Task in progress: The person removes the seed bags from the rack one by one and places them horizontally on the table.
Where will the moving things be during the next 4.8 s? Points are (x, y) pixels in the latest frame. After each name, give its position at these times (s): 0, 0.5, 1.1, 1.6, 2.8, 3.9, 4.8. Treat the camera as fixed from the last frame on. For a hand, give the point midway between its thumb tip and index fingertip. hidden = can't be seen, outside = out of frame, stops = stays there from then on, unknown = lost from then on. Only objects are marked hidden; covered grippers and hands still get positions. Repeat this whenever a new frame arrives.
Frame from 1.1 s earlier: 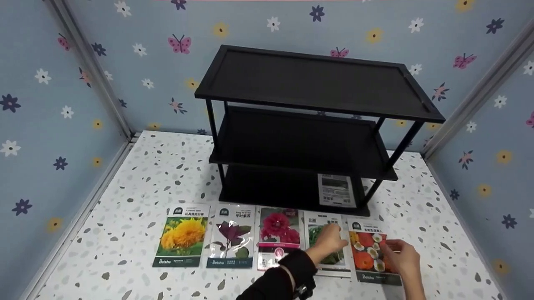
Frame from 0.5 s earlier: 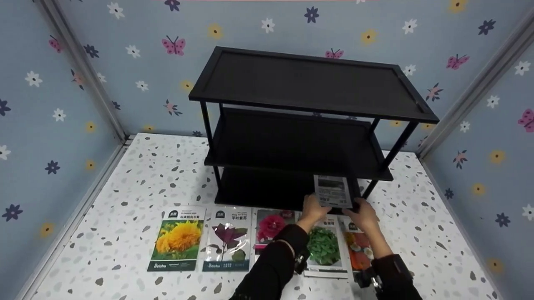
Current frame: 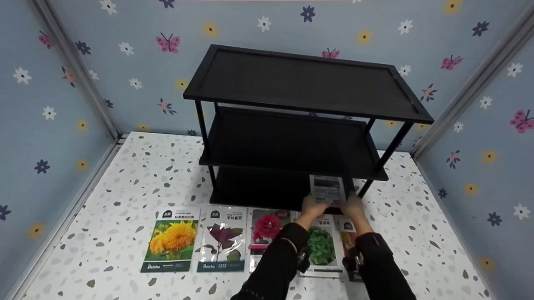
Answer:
seed bag with multicolored flowers and a gray printed back: (328, 191) (328, 189) (328, 186) (318, 188) (299, 215) (301, 225) (303, 230)
left hand: (314, 195) (312, 191) (309, 182) (292, 187) (272, 229) (269, 243) (273, 247)
right hand: (336, 191) (333, 192) (336, 187) (327, 191) (315, 227) (300, 230) (303, 235)

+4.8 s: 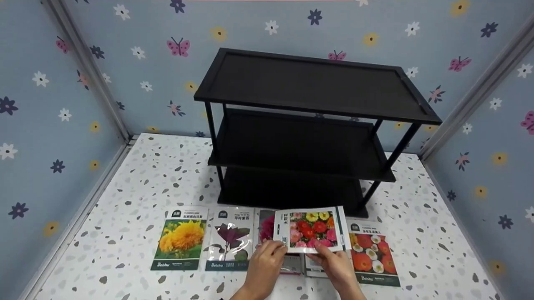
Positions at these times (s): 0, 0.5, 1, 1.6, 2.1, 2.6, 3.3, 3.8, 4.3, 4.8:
seed bag with multicolored flowers and a gray printed back: (310, 230) (314, 225) (310, 226) (296, 240) (296, 226) (294, 222) (302, 246) (313, 243) (342, 247) (386, 245)
left hand: (280, 247) (274, 222) (274, 225) (258, 227) (276, 227) (284, 238) (281, 255) (276, 243) (234, 227) (218, 221)
right hand: (310, 236) (316, 230) (317, 229) (325, 239) (322, 236) (316, 238) (317, 244) (327, 241) (356, 245) (402, 245)

